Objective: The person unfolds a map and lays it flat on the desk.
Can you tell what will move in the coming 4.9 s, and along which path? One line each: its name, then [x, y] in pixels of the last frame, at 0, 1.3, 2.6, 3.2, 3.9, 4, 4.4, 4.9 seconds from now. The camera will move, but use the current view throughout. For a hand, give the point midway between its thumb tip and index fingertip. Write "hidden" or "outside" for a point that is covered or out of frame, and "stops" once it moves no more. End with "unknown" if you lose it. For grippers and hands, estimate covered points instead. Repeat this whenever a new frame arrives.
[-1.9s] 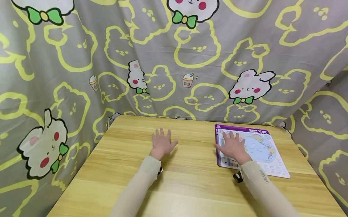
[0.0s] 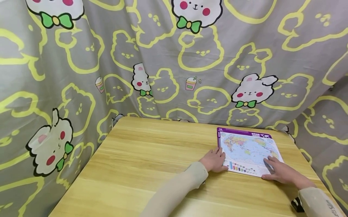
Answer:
folding world map with purple border: [250, 151] [245, 152] [230, 150] [226, 150] [218, 149] [216, 150] [213, 150] [209, 149]
left hand: [228, 162] [224, 165] [210, 164] [205, 163] [197, 163] [196, 163] [193, 163] [188, 163]
right hand: [265, 170] [264, 171] [251, 168] [247, 168] [238, 168] [237, 168] [234, 168] unknown

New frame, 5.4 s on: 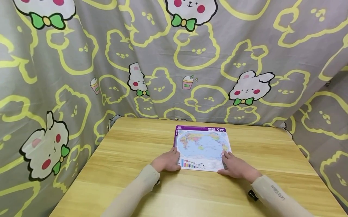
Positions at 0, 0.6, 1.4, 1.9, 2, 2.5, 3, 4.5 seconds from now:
folding world map with purple border: [202, 148] [197, 148] [193, 147] stops
left hand: [180, 162] [174, 159] [169, 159] [170, 161] [171, 162] [173, 166] [176, 169] [183, 174]
right hand: [221, 165] [215, 164] [210, 166] [212, 165] [212, 165] [215, 164] [217, 162] [221, 157]

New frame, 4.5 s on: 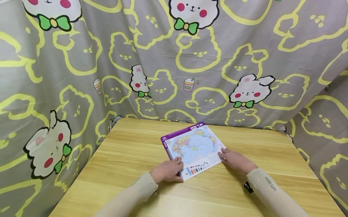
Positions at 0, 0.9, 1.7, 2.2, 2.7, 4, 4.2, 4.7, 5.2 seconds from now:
left hand: [184, 175] [187, 178] [188, 177] [179, 156] [175, 150] [174, 152] [174, 153] [174, 156] [173, 160]
right hand: [221, 158] [223, 156] [222, 154] [212, 163] [199, 173] unknown

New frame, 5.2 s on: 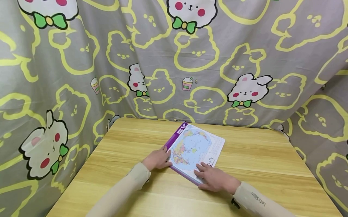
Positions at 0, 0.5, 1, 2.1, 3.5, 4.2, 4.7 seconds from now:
folding world map with purple border: [191, 151] [190, 151] [189, 150] [188, 148] [185, 147] stops
right hand: [197, 181] [197, 178] [198, 177] [198, 173] [195, 168] stops

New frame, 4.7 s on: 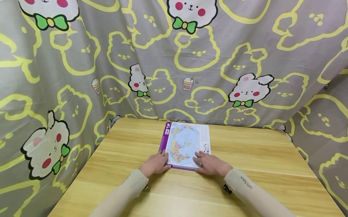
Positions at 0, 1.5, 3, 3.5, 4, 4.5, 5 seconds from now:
right hand: [195, 166] [184, 165] [171, 164] [172, 165] [172, 164] [173, 160] [176, 154]

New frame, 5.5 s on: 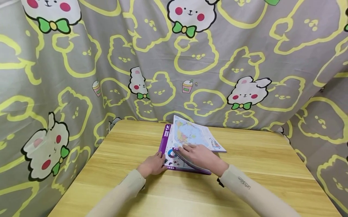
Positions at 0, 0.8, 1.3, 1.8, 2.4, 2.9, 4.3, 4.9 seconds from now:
folding world map with purple border: [189, 143] [190, 142] [192, 142] [193, 142] [195, 141] [195, 140] [199, 140] [198, 141]
left hand: [166, 163] [163, 163] [162, 164] [159, 163] [156, 164] [154, 165] [146, 164] [141, 163]
right hand: [184, 153] [198, 152] [201, 150] [208, 149] [212, 149] [215, 149] [226, 149] [229, 150]

